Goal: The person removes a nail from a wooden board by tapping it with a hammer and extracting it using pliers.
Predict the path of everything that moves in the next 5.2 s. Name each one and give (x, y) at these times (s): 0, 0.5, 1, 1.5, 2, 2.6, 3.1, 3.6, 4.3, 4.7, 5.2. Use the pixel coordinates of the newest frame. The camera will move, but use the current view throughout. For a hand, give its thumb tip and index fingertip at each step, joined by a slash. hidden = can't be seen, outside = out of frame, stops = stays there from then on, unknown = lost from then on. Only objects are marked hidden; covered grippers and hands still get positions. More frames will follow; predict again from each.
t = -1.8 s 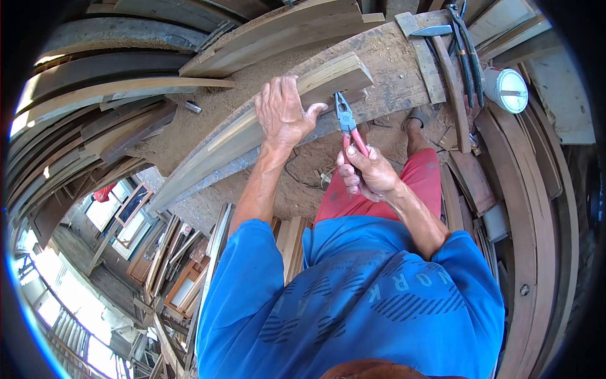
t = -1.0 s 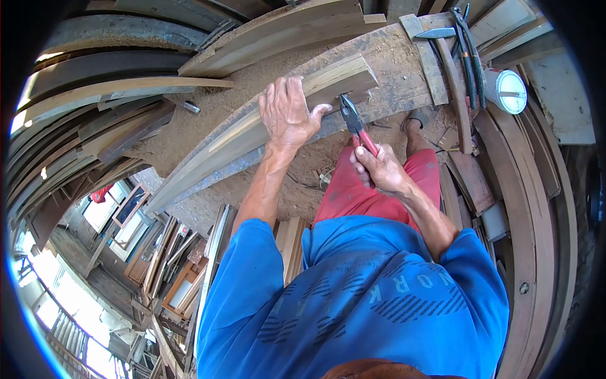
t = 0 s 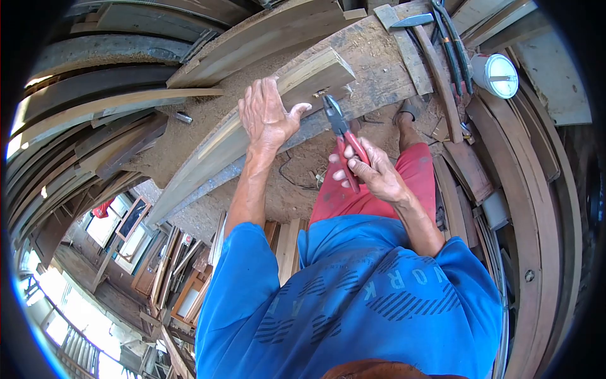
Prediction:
red-handled pliers: (342, 132) (338, 126) (339, 129) (339, 131) (341, 131) (346, 141) (354, 132) (334, 124) (333, 127) (340, 131) (339, 132)
left hand: (305, 108)/(276, 83) (304, 110)/(276, 82) (305, 111)/(277, 86) (307, 112)/(278, 87) (307, 112)/(279, 87) (306, 110)/(277, 86) (301, 103)/(271, 71) (300, 98)/(272, 65) (304, 106)/(276, 78) (305, 111)/(277, 83) (307, 113)/(280, 89)
right hand: (350, 159)/(344, 151) (347, 142)/(338, 144) (338, 147)/(336, 161) (340, 150)/(338, 164) (341, 149)/(340, 163) (348, 159)/(348, 175) (362, 157)/(359, 149) (343, 156)/(338, 149) (336, 138)/(327, 148) (338, 148)/(338, 161) (340, 146)/(337, 163)

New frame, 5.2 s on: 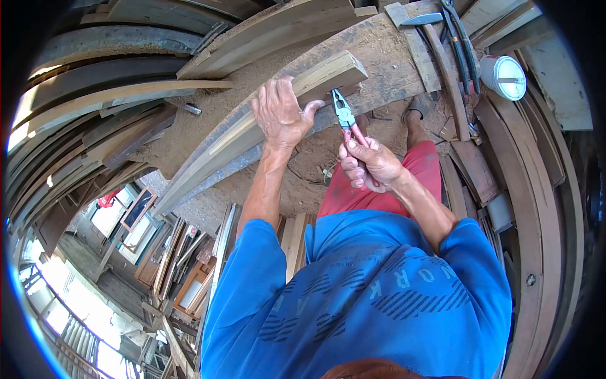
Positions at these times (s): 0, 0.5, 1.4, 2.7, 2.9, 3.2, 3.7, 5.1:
red-handled pliers: (348, 125) (369, 133) (345, 118) (351, 124) (351, 133) (365, 132) (342, 116) (350, 122)
left hand: (317, 106)/(292, 81) (316, 99)/(287, 70) (314, 98)/(287, 69) (315, 104)/(289, 76) (317, 103)/(289, 77) (317, 103)/(289, 76) (313, 97)/(286, 67) (316, 104)/(287, 76)
right hand: (350, 138)/(346, 155) (375, 155)/(372, 145) (353, 141)/(346, 134) (349, 142)/(348, 154) (352, 150)/(350, 168) (371, 155)/(370, 147) (349, 148)/(341, 138) (350, 142)/(345, 153)

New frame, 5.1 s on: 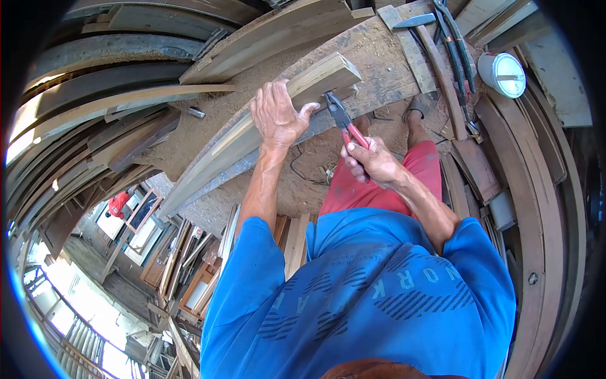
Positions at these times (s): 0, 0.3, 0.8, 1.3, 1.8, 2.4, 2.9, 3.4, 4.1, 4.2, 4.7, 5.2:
long pale wooden board: (240, 137) (237, 131) (250, 139) (269, 152) (282, 157) (253, 147) (238, 140) (237, 143) (240, 146) stops
red-handled pliers: (346, 126) (366, 142) (401, 83) (399, 92) (404, 106) (400, 105) (353, 133) (340, 122) (346, 123) stops
left hand: (313, 109)/(285, 82) (312, 102)/(283, 72) (312, 112)/(290, 89) (322, 151)/(324, 114) (332, 142)/(336, 123) (311, 134)/(311, 104) (312, 102)/(286, 77) (312, 98)/(284, 70) (315, 102)/(287, 80) (315, 104)/(287, 82) stops
right hand: (346, 145)/(342, 156) (366, 159)/(360, 168) (386, 99)/(379, 100) (382, 112)/(383, 114) (391, 124)/(389, 126) (392, 126)/(392, 121) (366, 172)/(359, 158) (358, 157)/(346, 142) (352, 139)/(343, 150) (350, 141)/(344, 153) (347, 144)/(346, 153) (349, 146)/(345, 157)

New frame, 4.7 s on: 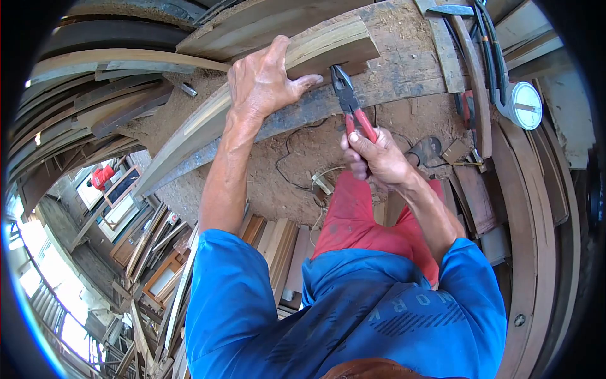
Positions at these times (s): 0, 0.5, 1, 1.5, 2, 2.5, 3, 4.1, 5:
long pale wooden board: (214, 116) (213, 115) (213, 117) (214, 117) (214, 116) (206, 113) (207, 111) (197, 113) (202, 106)
red-handled pliers: (351, 109) (350, 110) (352, 112) (353, 114) (387, 148) (359, 111) (350, 99) (364, 112) (341, 95)
left hand: (317, 80)/(286, 49) (319, 82)/(287, 50) (318, 84)/(288, 53) (320, 84)/(289, 54) (318, 77)/(287, 43) (313, 70)/(285, 32) (314, 74)/(286, 38) (311, 65)/(291, 29) (313, 71)/(286, 34)
right hand: (348, 135)/(344, 147) (351, 135)/(342, 150) (351, 139)/(345, 152) (352, 139)/(347, 154) (383, 169)/(381, 180) (362, 141)/(349, 127) (358, 122)/(335, 121) (370, 144)/(362, 128) (350, 122)/(336, 114)

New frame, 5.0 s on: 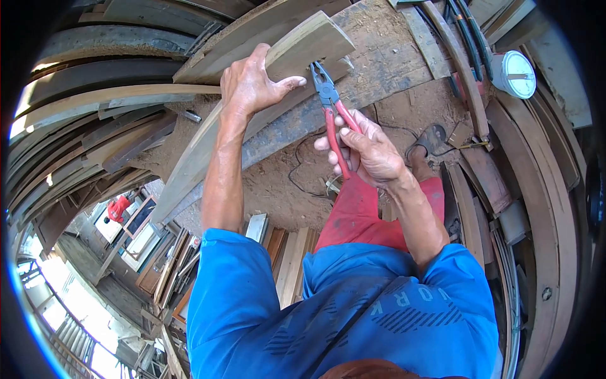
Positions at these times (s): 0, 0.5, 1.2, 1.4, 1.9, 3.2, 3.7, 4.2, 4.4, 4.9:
long pale wooden board: (206, 133) (209, 136) (214, 138) (214, 138) (213, 139) (215, 142) (216, 142) (218, 141) (215, 140) (213, 136)
red-handled pliers: (331, 102) (332, 110) (336, 114) (336, 114) (338, 114) (343, 116) (346, 116) (376, 132) (353, 125) (340, 109)
left hand: (303, 84)/(272, 53) (305, 87)/(270, 63) (308, 90)/(271, 69) (309, 92)/(272, 71) (308, 89)/(271, 68) (312, 93)/(275, 72) (311, 94)/(276, 72) (312, 92)/(273, 69) (309, 88)/(272, 65) (306, 89)/(272, 65)
right hand: (344, 126)/(331, 121) (334, 132)/(324, 148) (335, 139)/(330, 151) (337, 139)/(329, 153) (338, 137)/(335, 153) (344, 141)/(343, 155) (349, 140)/(354, 152) (378, 156)/(370, 152) (360, 154)/(348, 142) (350, 133)/(335, 128)

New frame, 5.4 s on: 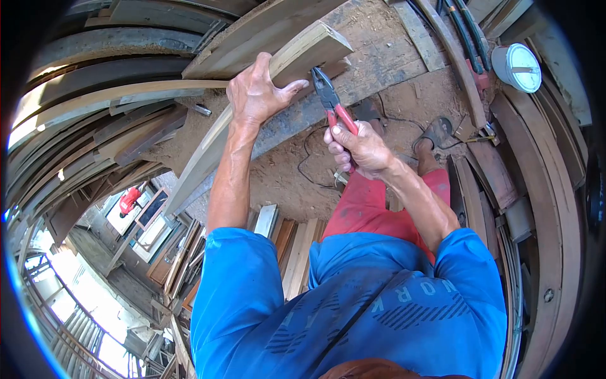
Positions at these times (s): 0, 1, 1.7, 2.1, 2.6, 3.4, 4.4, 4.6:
red-handled pliers: (332, 106) (336, 110) (339, 111) (338, 112) (336, 112) (389, 137) (368, 62) (368, 62)
left hand: (306, 85)/(270, 65) (306, 88)/(273, 68) (310, 89)/(273, 72) (311, 91)/(275, 74) (310, 89)/(273, 74) (308, 85)/(272, 67) (300, 79)/(270, 55) (299, 78)/(272, 52)
right hand: (330, 127)/(328, 141) (333, 133)/(333, 147) (337, 133)/(338, 146) (335, 136)/(334, 147) (336, 137)/(333, 150) (382, 161)/(382, 167) (471, 35)/(482, 25) (476, 40)/(477, 24)

